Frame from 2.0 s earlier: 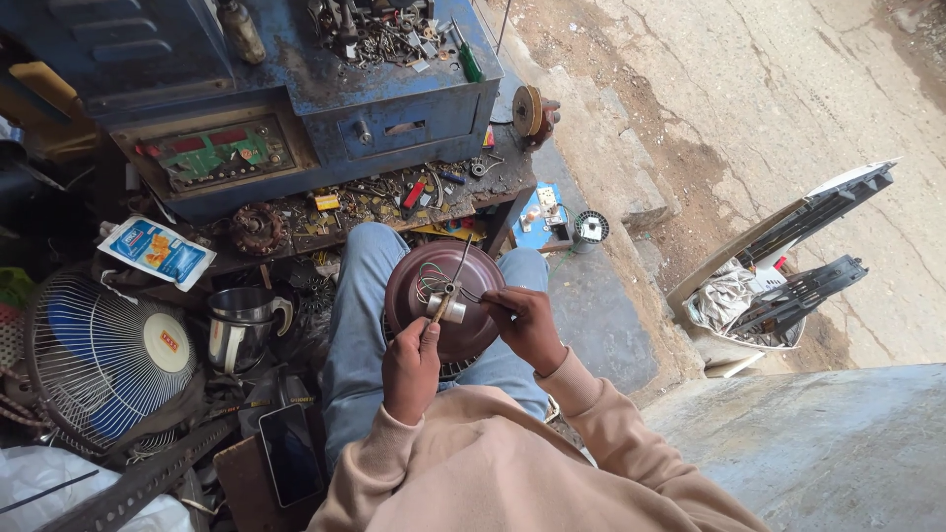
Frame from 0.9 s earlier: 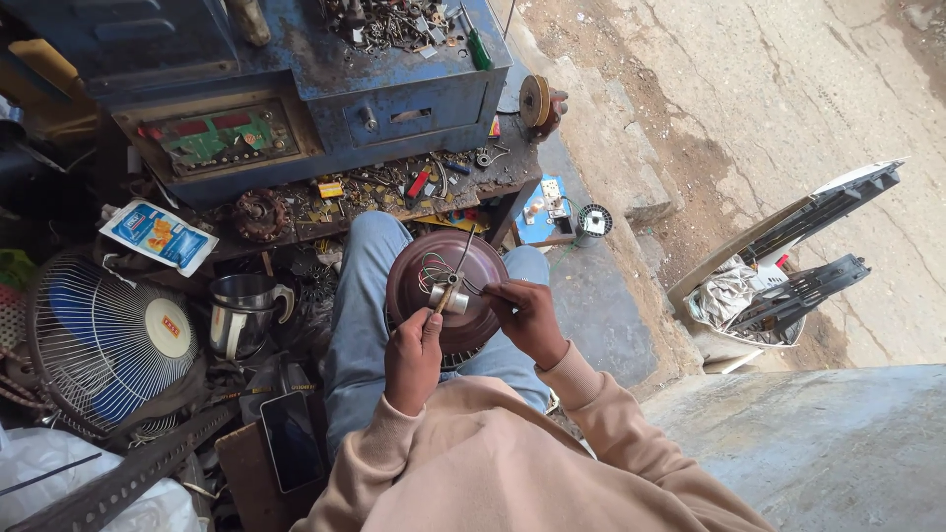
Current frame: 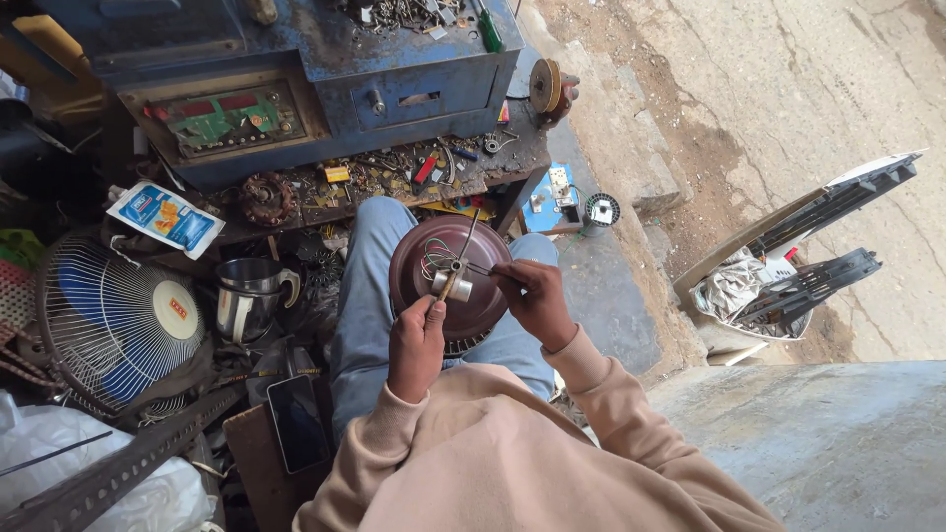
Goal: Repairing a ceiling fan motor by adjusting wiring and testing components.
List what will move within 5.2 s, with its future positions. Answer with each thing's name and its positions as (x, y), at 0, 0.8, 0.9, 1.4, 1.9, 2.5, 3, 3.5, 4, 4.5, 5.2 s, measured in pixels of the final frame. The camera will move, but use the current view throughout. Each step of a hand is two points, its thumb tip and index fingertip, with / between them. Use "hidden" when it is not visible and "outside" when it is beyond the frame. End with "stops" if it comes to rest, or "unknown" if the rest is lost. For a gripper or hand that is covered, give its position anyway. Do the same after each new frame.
long thin screwdriver: (455, 270) (459, 280) (458, 282) (462, 283) stops
black test lead wire: (494, 275) (530, 236) (524, 250) (504, 256) (505, 257) (511, 254) (508, 254) (511, 254) (514, 259) stops
right hand: (497, 281)/(493, 272) (539, 244)/(530, 249) (533, 247)/(521, 250) (516, 258)/(512, 267) (516, 262)/(511, 270) (523, 263)/(521, 274) (520, 263)/(517, 273) (523, 266)/(521, 276) stops

